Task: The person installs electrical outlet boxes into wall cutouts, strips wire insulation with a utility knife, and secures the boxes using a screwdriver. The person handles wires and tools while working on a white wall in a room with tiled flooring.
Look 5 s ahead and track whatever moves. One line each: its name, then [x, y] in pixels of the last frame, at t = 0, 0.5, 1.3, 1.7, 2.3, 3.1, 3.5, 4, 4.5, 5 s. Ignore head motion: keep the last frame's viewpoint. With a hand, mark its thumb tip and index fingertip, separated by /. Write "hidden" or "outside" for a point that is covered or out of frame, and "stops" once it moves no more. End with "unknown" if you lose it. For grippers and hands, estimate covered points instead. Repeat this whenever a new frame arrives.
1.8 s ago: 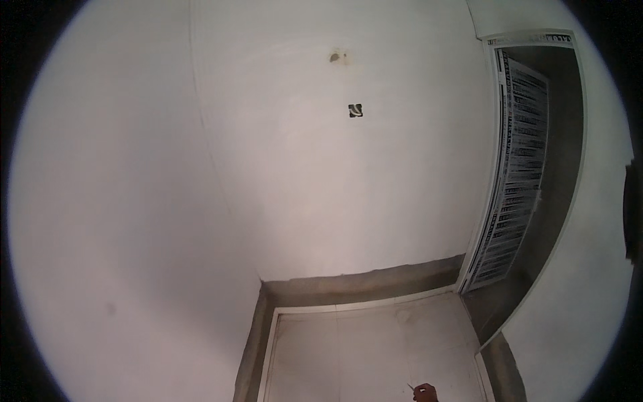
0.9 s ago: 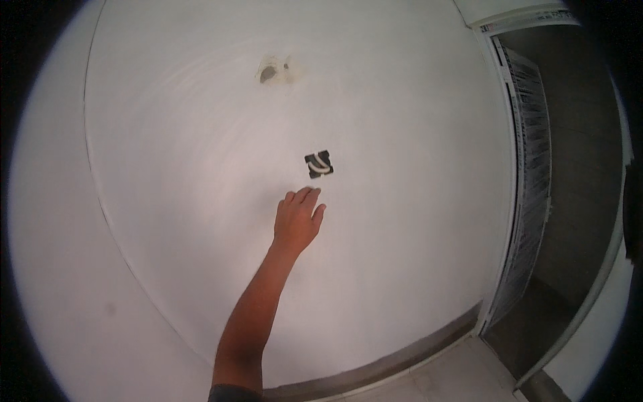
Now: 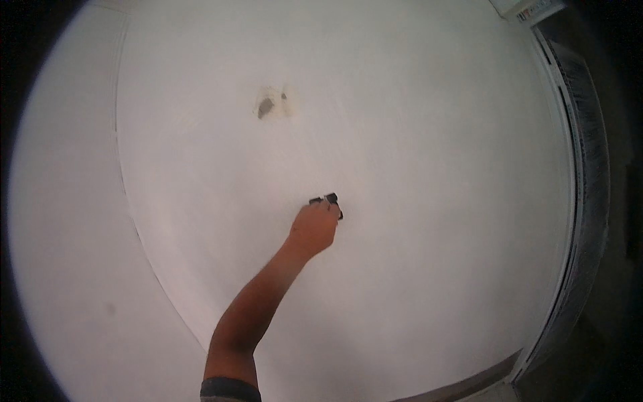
green-handled screwdriver: hidden hidden hidden hidden [369, 252] [353, 233] [346, 227] [347, 227] [354, 225] [348, 228]
white cable with black taped end: [328, 202] [331, 214] [331, 196] [318, 190] [336, 189] stops
left hand: [336, 224]/[332, 214] [329, 233]/[321, 230] [328, 209]/[319, 198] [329, 195]/[329, 193] [351, 235]/[366, 232] [348, 225]/[357, 217] [348, 228]/[354, 218] [347, 228]/[351, 220] [341, 220]/[349, 213] [341, 222]/[347, 214]
right hand: outside outside outside outside [366, 256]/[366, 243] [348, 236]/[348, 224] [349, 242]/[349, 231] [341, 234]/[349, 224] [350, 220]/[363, 225] [341, 231]/[357, 225]

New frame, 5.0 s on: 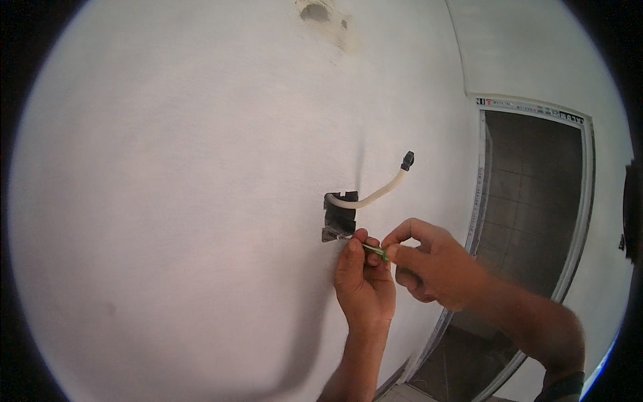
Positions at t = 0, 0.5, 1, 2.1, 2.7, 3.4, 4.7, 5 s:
green-handled screwdriver: [383, 253] [384, 256] [382, 260] [388, 251] [390, 245] [428, 262] [379, 227] [377, 226]
left hand: [351, 244]/[362, 233] [355, 245]/[366, 235] [355, 245]/[365, 238] [356, 242]/[366, 239] [352, 237]/[363, 225] [328, 241]/[323, 238] [340, 212]/[336, 202] [344, 209]/[337, 199]
right hand: [386, 258]/[388, 249] [386, 260]/[393, 266] [388, 272]/[390, 269] [395, 260]/[396, 239] [400, 258]/[400, 249] [432, 276]/[439, 263] [381, 232]/[371, 224] [381, 230]/[371, 222]

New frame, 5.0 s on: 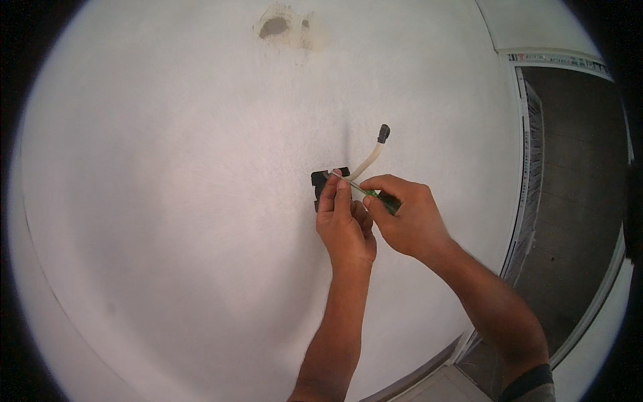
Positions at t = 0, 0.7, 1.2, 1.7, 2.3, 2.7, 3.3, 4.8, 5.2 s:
green-handled screwdriver: [371, 194] [364, 183] [377, 190] [361, 181] [366, 180] [371, 182] [353, 182] [374, 179] [367, 182]
left hand: [343, 180]/[342, 172] [345, 170]/[364, 165] [349, 173]/[367, 171] [348, 171]/[366, 167] [342, 169]/[362, 168] [347, 170]/[368, 169] [344, 170]/[364, 167] [347, 172]/[370, 169] [344, 171]/[364, 168]
right hand: [372, 198]/[367, 191] [378, 195]/[371, 184] [374, 194]/[371, 185] [382, 201]/[371, 187] [375, 180]/[371, 177] [380, 185]/[375, 179] [374, 192]/[377, 190] [370, 187]/[369, 178] [367, 182]/[369, 167]

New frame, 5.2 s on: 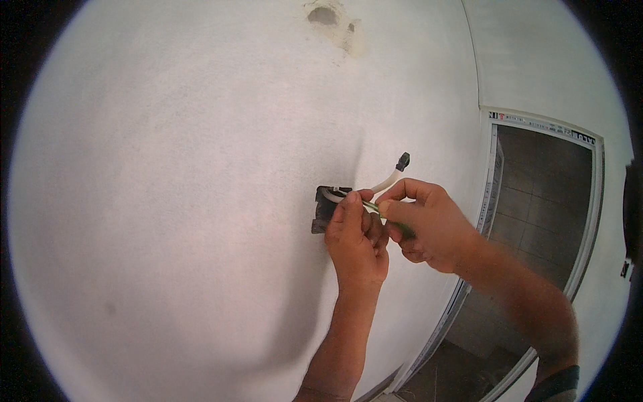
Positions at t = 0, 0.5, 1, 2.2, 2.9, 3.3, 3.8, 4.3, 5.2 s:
green-handled screwdriver: [377, 209] [375, 204] [369, 202] [387, 209] [386, 211] [397, 212] [379, 208] [371, 207] [389, 202]
right hand: [380, 209]/[379, 195] [384, 207]/[381, 205] [372, 206]/[374, 200] [379, 219]/[381, 214] [386, 217]/[387, 205] [382, 235]/[388, 216] [369, 225]/[391, 211] [378, 223]/[388, 211] [383, 211]/[381, 195]

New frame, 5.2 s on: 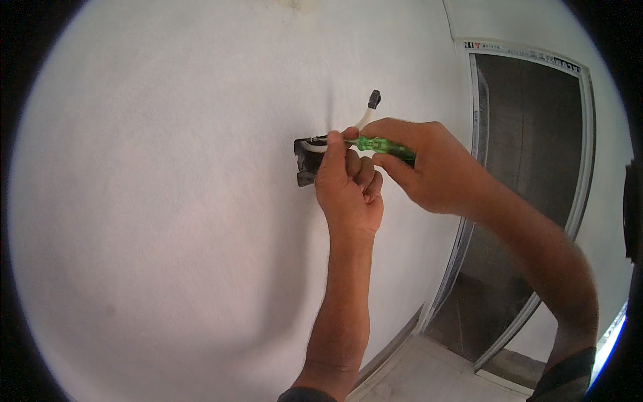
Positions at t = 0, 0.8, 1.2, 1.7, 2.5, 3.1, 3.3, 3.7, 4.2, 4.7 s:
green-handled screwdriver: [370, 145] [370, 143] [365, 150] [361, 146] [367, 136] [412, 158] [427, 167] [457, 285] hidden hidden
left hand: [327, 136]/[352, 136] [328, 131]/[349, 128] [335, 143]/[354, 140] [324, 143]/[340, 137] [299, 153]/[293, 141] [299, 149]/[294, 147] [294, 150]/[285, 147] [297, 146]/[280, 147] [275, 117]/[257, 138] [263, 172]/[273, 188]
right hand: [365, 155]/[361, 140] [383, 164]/[377, 148] [371, 156]/[369, 146] [371, 160]/[367, 152] [363, 144]/[363, 138] [376, 151]/[364, 132] [435, 180]/[432, 169] [452, 291]/[452, 287] [446, 357]/[446, 358] [445, 364]/[445, 365]

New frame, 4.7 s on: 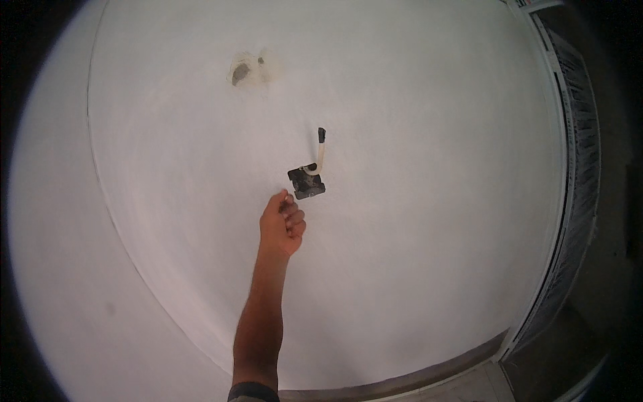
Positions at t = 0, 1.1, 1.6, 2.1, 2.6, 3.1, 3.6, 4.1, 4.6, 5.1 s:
left hand: [283, 189]/[288, 199] [298, 204]/[293, 198] [298, 201]/[299, 194] [312, 194]/[313, 188] [367, 380]/[364, 385] outside outside outside outside unknown

